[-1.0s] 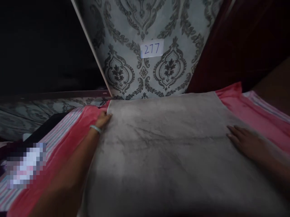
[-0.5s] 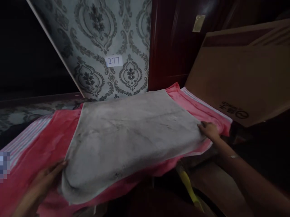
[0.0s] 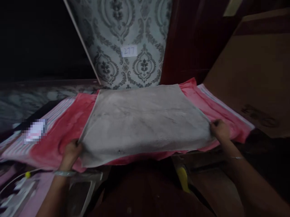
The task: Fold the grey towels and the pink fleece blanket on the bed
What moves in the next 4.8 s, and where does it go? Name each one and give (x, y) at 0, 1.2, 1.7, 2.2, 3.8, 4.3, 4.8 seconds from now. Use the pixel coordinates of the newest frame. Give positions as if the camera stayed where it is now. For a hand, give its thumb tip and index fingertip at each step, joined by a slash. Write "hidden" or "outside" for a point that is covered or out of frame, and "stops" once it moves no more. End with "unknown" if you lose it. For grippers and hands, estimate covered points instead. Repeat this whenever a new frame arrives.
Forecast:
grey towel with small emblem: (143, 124) hidden (151, 123) (153, 121) (153, 121) (148, 128) (140, 122)

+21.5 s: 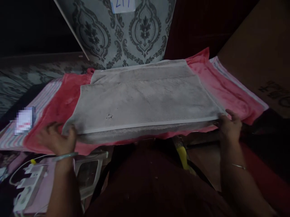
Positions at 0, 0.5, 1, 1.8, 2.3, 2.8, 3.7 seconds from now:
grey towel with small emblem: (143, 102) (130, 98) (130, 94) (139, 102) (142, 102) (130, 97) (149, 101)
left hand: (77, 125)/(71, 125) (139, 124)/(141, 120) (138, 119)/(141, 120) (138, 125)/(141, 126) (139, 127)/(141, 128) (138, 125)/(142, 124) (130, 132)/(134, 127)
right hand: (218, 115)/(224, 110) (202, 114)/(207, 108) (208, 110)/(206, 104) (207, 115)/(206, 111) (208, 116)/(208, 111) (215, 112)/(216, 108) (177, 122)/(173, 116)

